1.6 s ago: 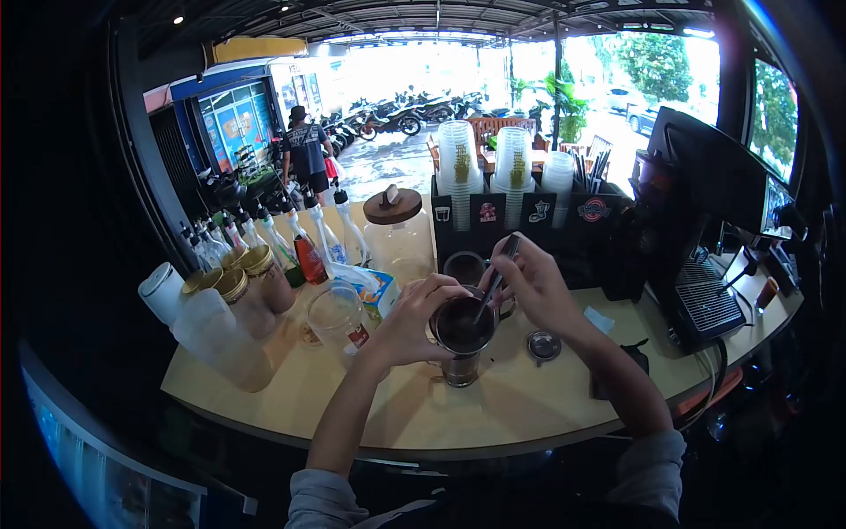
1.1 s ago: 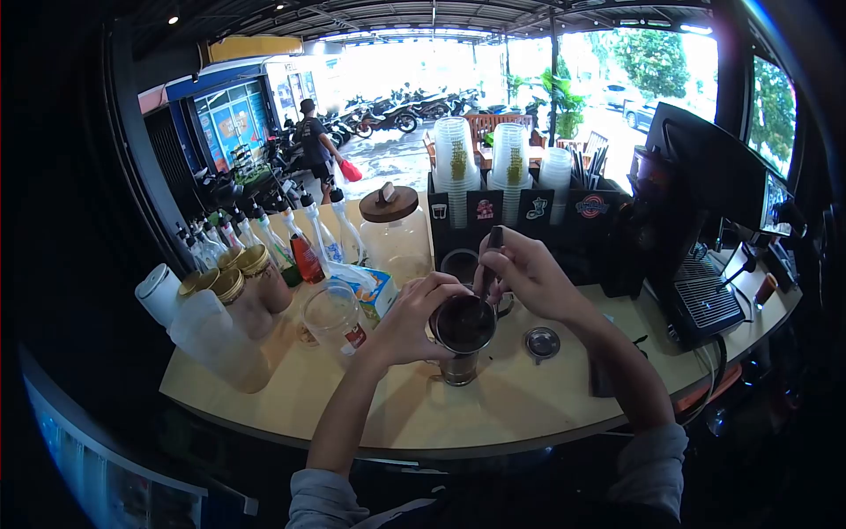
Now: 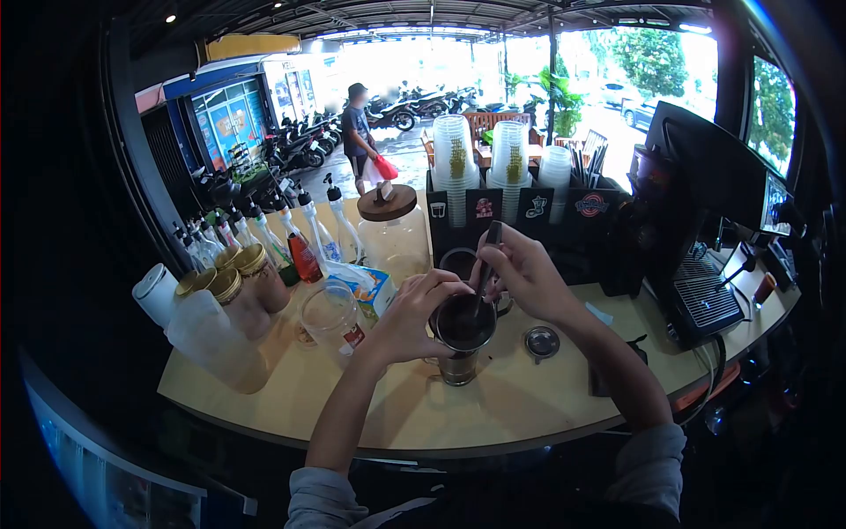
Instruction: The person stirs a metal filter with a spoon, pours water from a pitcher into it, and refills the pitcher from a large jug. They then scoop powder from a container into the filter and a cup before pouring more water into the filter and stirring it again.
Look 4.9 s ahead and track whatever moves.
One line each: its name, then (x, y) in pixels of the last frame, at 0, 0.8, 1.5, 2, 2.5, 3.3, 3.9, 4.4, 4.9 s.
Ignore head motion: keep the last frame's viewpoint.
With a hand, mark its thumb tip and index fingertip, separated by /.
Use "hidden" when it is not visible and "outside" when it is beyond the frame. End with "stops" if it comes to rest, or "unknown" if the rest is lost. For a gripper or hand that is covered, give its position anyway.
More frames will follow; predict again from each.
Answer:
metal spoon: (485, 272) (462, 276) (465, 280) (486, 283) (481, 289) (480, 286) (472, 284) (473, 284) (485, 286)
right hand: (485, 246)/(481, 254) (460, 257)/(469, 263) (464, 257)/(476, 264) (488, 254)/(484, 261) (482, 270)/(479, 276) (479, 264)/(480, 267) (472, 264)/(477, 274) (475, 264)/(477, 273) (488, 262)/(481, 268)

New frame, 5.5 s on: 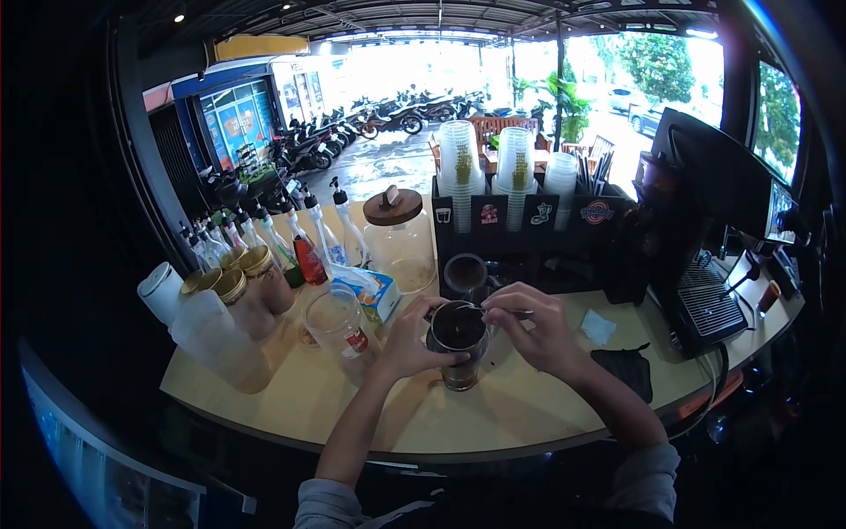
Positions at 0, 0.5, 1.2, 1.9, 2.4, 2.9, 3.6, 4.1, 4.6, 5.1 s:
metal spoon: (494, 311) (476, 318) (437, 308) (428, 294) (431, 295) (431, 297) (430, 299) (427, 302) (426, 306) (433, 323)
small stainless steel pitcher: (488, 295) (488, 295) (486, 303) (511, 278) (494, 282) (486, 282) (482, 285) (484, 284) (477, 284) (497, 290)
left hand: (465, 352)/(448, 302) (462, 349)/(443, 291) (445, 306)/(440, 302) (431, 288)/(428, 284) (433, 287)/(431, 284) (435, 291)/(431, 285) (433, 295)/(429, 288) (424, 295)/(423, 290) (427, 298)/(421, 300) (441, 311)/(438, 307)
right hand: (491, 309)/(490, 305) (475, 318)/(468, 309) (510, 295)/(510, 294) (533, 260)/(544, 267) (503, 269)/(521, 262) (486, 273)/(504, 263) (481, 279)/(497, 268) (482, 274)/(499, 264) (477, 277)/(486, 263) (498, 279)/(512, 269)

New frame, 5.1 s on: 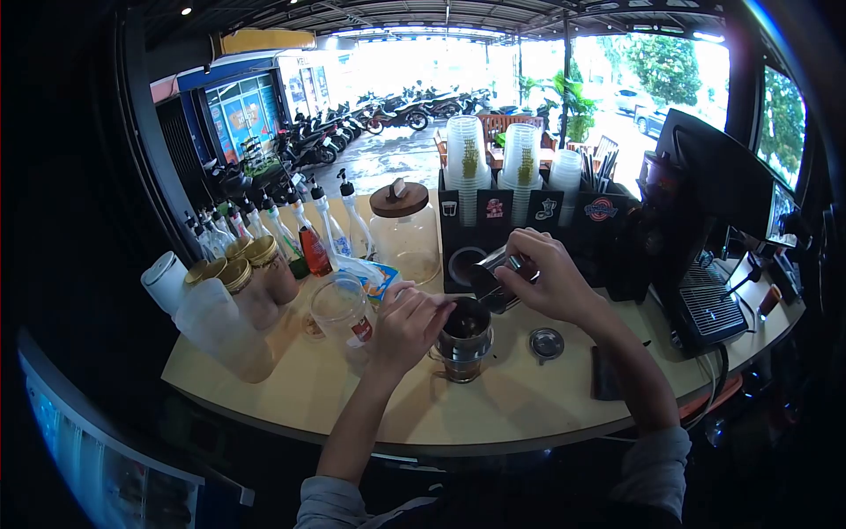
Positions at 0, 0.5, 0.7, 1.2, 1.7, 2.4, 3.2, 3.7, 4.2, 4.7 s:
metal spoon: (439, 312) (444, 353) stops
small stainless steel pitcher: (502, 279) (523, 287) (531, 280) (416, 283) (288, 371) (281, 369) (289, 362) (301, 370) (316, 376) (317, 380)
large translucent plastic jug: (223, 331) (223, 331) (223, 331) (223, 331) (221, 326) (235, 323) (244, 330) (251, 336) (254, 342) (255, 345)
left hand: (446, 301)/(443, 296) (441, 345)/(454, 328) (441, 345)/(452, 322) (361, 365)/(359, 342) (219, 344)/(181, 335) (183, 301)/(197, 289) (206, 310)/(213, 287) (223, 323)/(228, 294) (232, 331)/(235, 298) (235, 334)/(237, 301)
right hand: (503, 269)/(518, 260) (536, 259)/(549, 266) (553, 246)/(564, 256) (444, 233)/(467, 243) (303, 346)/(311, 351) (300, 348)/(306, 357) (311, 343)/(318, 354) (320, 354)/(326, 365) (335, 363)/(342, 373) (337, 367)/(345, 377)

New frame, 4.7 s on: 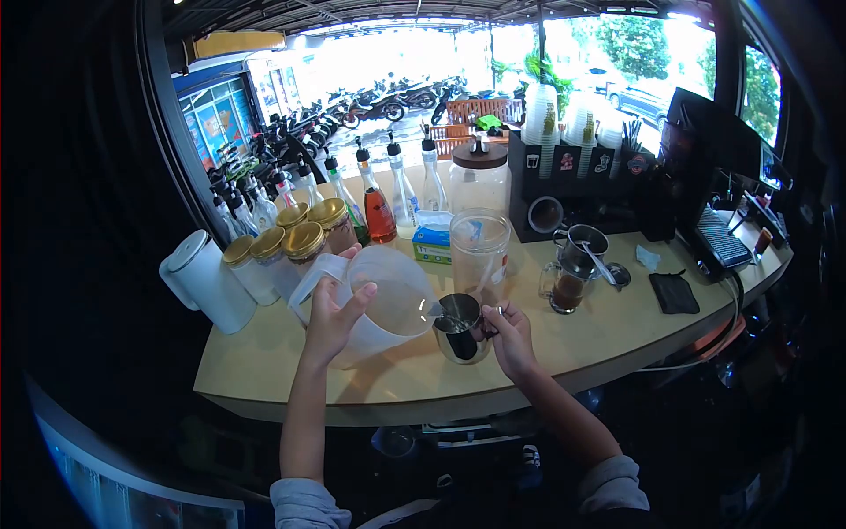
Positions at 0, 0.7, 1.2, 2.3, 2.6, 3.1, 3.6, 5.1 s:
small stainless steel pitcher: (460, 327) (462, 328) (462, 329) (436, 317) (411, 311) (389, 310) (457, 321) (631, 216)
large translucent plastic jug: (374, 303) (376, 302) (377, 303) (352, 296) (330, 297) (316, 302) (308, 305) (308, 305)
left hand: (369, 284)/(356, 249) (377, 284)/(358, 248) (377, 284)/(361, 248) (326, 274)/(319, 245) (285, 274)/(283, 256) (252, 283)/(262, 266) (331, 351)/(299, 330) (584, 262)/(594, 247)
right hand: (486, 305)/(495, 314) (489, 306)/(497, 315) (489, 308)/(497, 318) (465, 292)/(475, 301) (439, 284)/(451, 293) (419, 280)/(427, 289) (489, 293)/(499, 301) (639, 196)/(649, 200)

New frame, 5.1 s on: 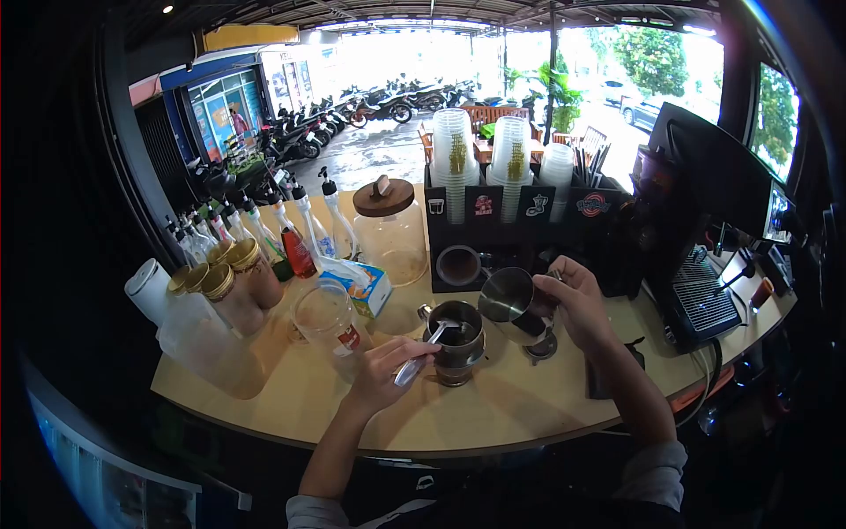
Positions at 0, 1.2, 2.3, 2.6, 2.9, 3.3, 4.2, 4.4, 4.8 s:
metal spoon: (423, 353) (422, 349) (414, 353) (414, 352) (413, 352) (415, 349) (456, 334) (468, 334) (473, 326)
small stainless steel pitcher: (516, 300) (492, 292) (492, 278) (504, 278) (509, 284) (514, 289) (490, 300) stops
left hand: (428, 356)/(436, 343) (422, 359)/(430, 346) (421, 356)/(424, 343) (419, 356)/(424, 344) (418, 355)/(423, 344) (417, 355)/(429, 334) (452, 339)/(462, 323) (458, 333)/(458, 319) (464, 337)/(439, 292)
right hand: (537, 273)/(553, 279) (498, 268)/(519, 267) (499, 255)/(523, 256) (512, 256)/(532, 256) (518, 261)/(542, 262) (533, 267)/(544, 272) (490, 339)/(475, 300) (471, 343)/(459, 315) (477, 340)/(471, 321)

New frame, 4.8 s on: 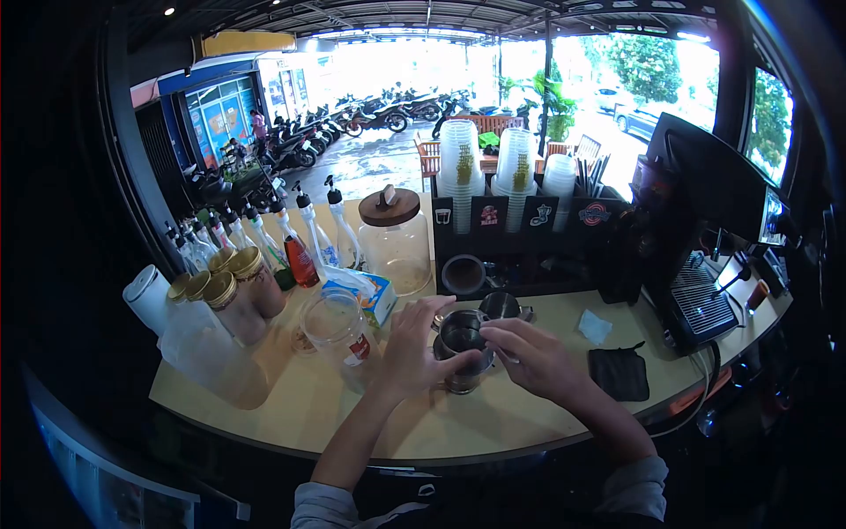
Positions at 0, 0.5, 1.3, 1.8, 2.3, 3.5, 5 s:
metal coffee filter: (463, 340) (467, 335) (463, 318) stops
metal spoon: (489, 333) (487, 346) (510, 338) (497, 348) (509, 343) (508, 315) (502, 303)
left hand: (478, 344)/(452, 300) (481, 356)/(458, 307) (467, 351)/(464, 287) (465, 343)/(466, 282) (465, 345)/(469, 283) (462, 347)/(468, 289) (465, 345)/(463, 283)
right hand: (491, 347)/(487, 329) (494, 376)/(484, 359) (511, 345)/(506, 332) (515, 362)/(498, 354) (511, 345)/(494, 337) (524, 297)/(513, 294) (507, 292)/(499, 294)

